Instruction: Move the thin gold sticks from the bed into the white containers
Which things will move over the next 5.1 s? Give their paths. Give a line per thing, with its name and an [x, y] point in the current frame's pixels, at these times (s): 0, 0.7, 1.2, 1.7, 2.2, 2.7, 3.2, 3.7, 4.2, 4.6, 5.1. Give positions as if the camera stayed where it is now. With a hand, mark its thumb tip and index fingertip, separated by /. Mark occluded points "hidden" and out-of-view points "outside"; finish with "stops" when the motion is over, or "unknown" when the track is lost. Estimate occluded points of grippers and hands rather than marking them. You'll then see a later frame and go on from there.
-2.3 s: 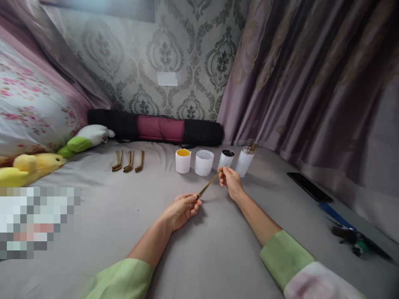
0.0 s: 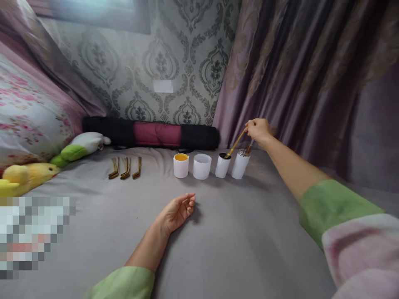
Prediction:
thin gold stick: [238, 141] [231, 145] [226, 149] stops
right hand: [248, 121]/[245, 126] [232, 133]/[232, 136] [227, 140]/[229, 140] [226, 143]/[226, 144] [224, 144]/[223, 146] [222, 142]/[223, 145] [223, 143]/[223, 144] [225, 141]/[224, 144] [226, 139]/[226, 142] [226, 139]/[225, 141] [221, 140]/[219, 145]

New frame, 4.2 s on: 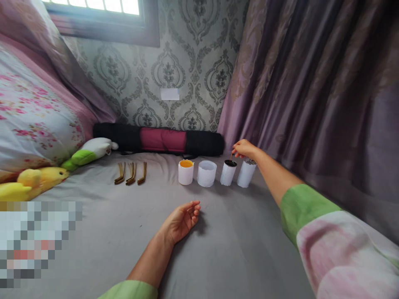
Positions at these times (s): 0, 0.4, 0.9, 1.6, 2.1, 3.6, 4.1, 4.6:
left hand: [196, 204]/[198, 202] [195, 204]/[198, 202] [195, 203]/[198, 202] [194, 203]/[197, 202] [194, 203]/[197, 202] [170, 185]/[171, 186] [156, 176]/[155, 177] [141, 178]/[142, 177]
right hand: [232, 147]/[231, 149] [232, 146]/[230, 148] [226, 148]/[225, 153] [219, 168]/[218, 173] [207, 187]/[206, 194] [207, 193]/[205, 200] stops

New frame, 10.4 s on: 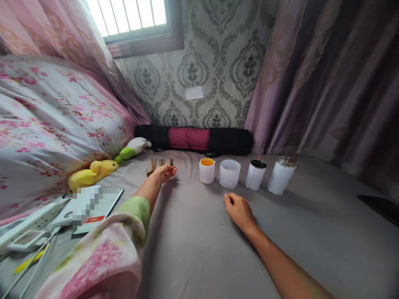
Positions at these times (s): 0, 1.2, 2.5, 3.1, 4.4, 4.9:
thin gold stick: hidden [185, 169] [201, 179] [210, 175] [226, 190] [227, 193]
right hand: [226, 195]/[225, 203] [226, 196]/[225, 204] [227, 196]/[224, 203] [227, 195]/[224, 200] [229, 197]/[223, 193] [229, 198]/[223, 193]

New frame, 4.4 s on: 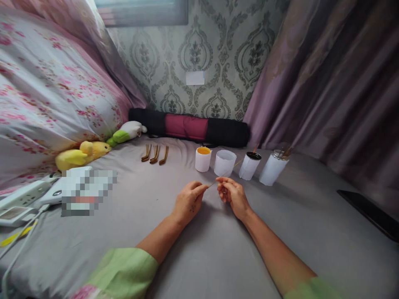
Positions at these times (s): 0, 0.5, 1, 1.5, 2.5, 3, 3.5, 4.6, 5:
thin gold stick: [221, 178] [222, 180] [223, 181] [224, 181] [227, 181] [226, 182] [224, 186] stops
left hand: [204, 191]/[211, 188] [204, 193]/[212, 190] [205, 193]/[212, 191] [206, 192]/[211, 192] [206, 188]/[210, 191] [208, 192]/[212, 193] [210, 196]/[212, 196] stops
right hand: [224, 184]/[218, 180] [224, 185]/[219, 180] [225, 179]/[218, 181] [225, 179]/[219, 182] [228, 178]/[223, 181] [227, 179]/[222, 182] [227, 180]/[221, 183] [239, 175]/[233, 178] [246, 170]/[240, 173]

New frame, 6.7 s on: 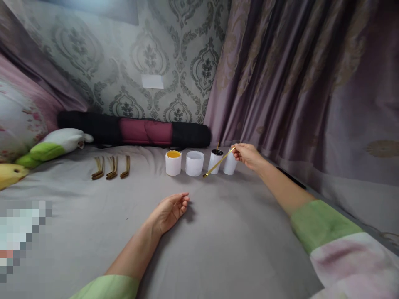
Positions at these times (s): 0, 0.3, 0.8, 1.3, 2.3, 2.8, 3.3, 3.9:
thin gold stick: [219, 163] [226, 153] [230, 144] [231, 137] [225, 141] [221, 145] stops
right hand: [234, 145]/[232, 148] [242, 136]/[240, 139] [246, 125]/[243, 129] [245, 120]/[242, 124] [229, 128]/[229, 132] [223, 135]/[223, 138] [220, 139]/[221, 141] [220, 141]/[220, 144]

